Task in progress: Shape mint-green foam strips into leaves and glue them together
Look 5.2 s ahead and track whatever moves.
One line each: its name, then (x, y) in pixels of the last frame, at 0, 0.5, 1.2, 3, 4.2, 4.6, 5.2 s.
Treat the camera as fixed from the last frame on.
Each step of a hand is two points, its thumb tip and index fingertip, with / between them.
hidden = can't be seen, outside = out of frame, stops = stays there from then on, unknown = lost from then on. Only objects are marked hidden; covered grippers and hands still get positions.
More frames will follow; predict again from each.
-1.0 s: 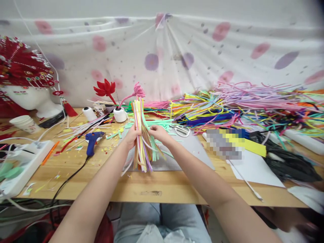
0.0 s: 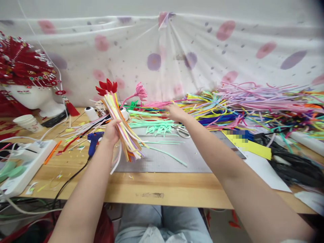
bundle of multicolored pipe cleaners: (123, 128) (146, 135) (145, 136) (224, 89) (231, 90) stops
long mint-green pipe cleaner: (167, 153) (167, 153) (167, 153) (167, 153) (157, 138) (155, 136) (157, 132)
left hand: (121, 122)/(123, 119) (150, 128)/(145, 121) (142, 138)/(148, 130) (153, 138)/(152, 131) (149, 135)/(152, 135) (144, 133)/(147, 133) (145, 135)/(148, 134)
right hand: (163, 115)/(163, 111) (144, 137)/(145, 126) (155, 134)/(153, 129) (198, 104)/(196, 102) (161, 130)/(159, 135) (162, 130)/(160, 135) (164, 133)/(167, 140)

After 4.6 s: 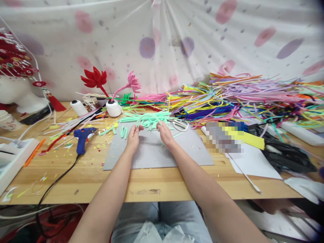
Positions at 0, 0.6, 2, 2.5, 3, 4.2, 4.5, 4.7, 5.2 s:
long mint-green pipe cleaner: (149, 130) (151, 126) (148, 111) (153, 123) (152, 122) (145, 107) (148, 110) (150, 111) (151, 116)
left hand: (138, 127)/(141, 127) (139, 129)/(142, 129) (145, 132)/(146, 133) (147, 135)/(148, 137) (143, 134)/(146, 134) (143, 129)/(143, 131) (152, 134)/(152, 134) stops
right hand: (157, 123)/(155, 129) (159, 127)/(162, 134) (152, 132)/(156, 134) (153, 136)/(153, 136) (156, 133)/(155, 133) (154, 129)/(153, 131) (151, 132)/(149, 132) (153, 131)/(153, 132) (154, 132)/(153, 131)

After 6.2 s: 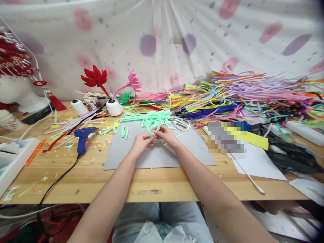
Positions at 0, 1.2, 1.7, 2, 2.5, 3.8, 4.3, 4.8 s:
white-handled scissors: (180, 124) (180, 124) (180, 124) (180, 124) (179, 123) (164, 125) (168, 122) (171, 120)
long mint-green pipe cleaner: (151, 123) (152, 131) (151, 131) (150, 125) (143, 121) (150, 122) (150, 123) (145, 123)
left hand: (157, 138)/(156, 138) (157, 139)/(156, 140) (156, 141)/(155, 143) (151, 138)/(150, 141) (144, 135)/(142, 138) (145, 136)/(144, 138) (143, 136)/(142, 139) (135, 135)/(135, 137)
right hand: (153, 131)/(154, 130) (154, 135)/(156, 136) (151, 137)/(154, 137) (170, 124)/(170, 121) (181, 125)/(183, 123) (169, 112)/(154, 125) (175, 111)/(161, 127) (172, 111)/(169, 125)

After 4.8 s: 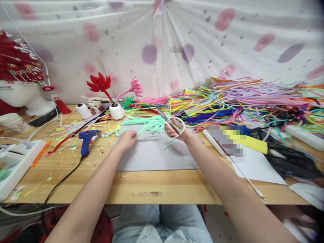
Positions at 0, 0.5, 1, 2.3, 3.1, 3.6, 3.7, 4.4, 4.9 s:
white-handled scissors: (171, 124) (178, 129) (181, 125) (183, 116) (185, 126) (183, 125) (184, 123) (184, 124) (184, 127)
long mint-green pipe cleaner: (146, 126) (131, 127) (141, 119) (158, 105) (140, 122) (154, 125) (164, 131) (166, 141) (163, 143)
left hand: (137, 138)/(137, 140) (126, 136)/(122, 139) (136, 124)/(137, 126) (151, 114)/(152, 115) (129, 128)/(128, 131) (144, 137)/(142, 135) (153, 140)/(151, 138) (155, 141)/(151, 136) (157, 130)/(157, 128)
right hand: (172, 115)/(169, 128) (174, 127)/(177, 129) (179, 127)/(182, 130) (180, 117)/(183, 117) (185, 128)/(187, 128) (184, 127)/(186, 126) (185, 127)/(188, 125) (185, 127)/(188, 125) (183, 129)/(186, 127)

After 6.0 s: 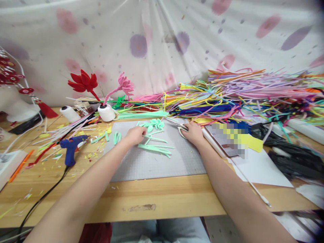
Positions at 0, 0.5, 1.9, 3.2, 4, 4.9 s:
folded mint-green pipe cleaner leaf: (117, 138) (117, 138) (116, 125) (120, 129) (142, 133) hidden
left hand: (141, 136)/(144, 136) (130, 134)/(133, 132) (122, 132)/(119, 129) (123, 130)/(121, 130) (146, 135)/(147, 136) (131, 130)/(130, 128)
right hand: (181, 130)/(182, 126) (182, 129)/(183, 126) (167, 126)/(166, 124) (151, 143)/(144, 139) (145, 133)/(147, 133) (155, 130)/(154, 126)

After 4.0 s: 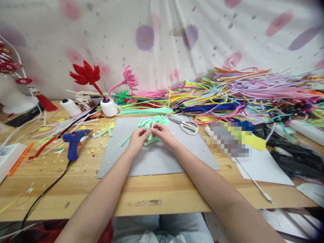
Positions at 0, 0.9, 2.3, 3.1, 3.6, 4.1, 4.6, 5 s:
bunch of mint-green pipe cleaner leaves: (157, 122) (152, 122) (156, 122) (159, 121) (154, 120) (149, 121) (157, 120) (157, 120)
left hand: (151, 131)/(152, 132) (135, 125)/(134, 124) (143, 127)/(141, 127) (137, 119)/(138, 121) (140, 120)/(141, 122) (141, 119)/(142, 120) (142, 121)/(138, 121) (150, 124)/(148, 123)
right hand: (151, 129)/(152, 129) (160, 126)/(159, 122) unknown

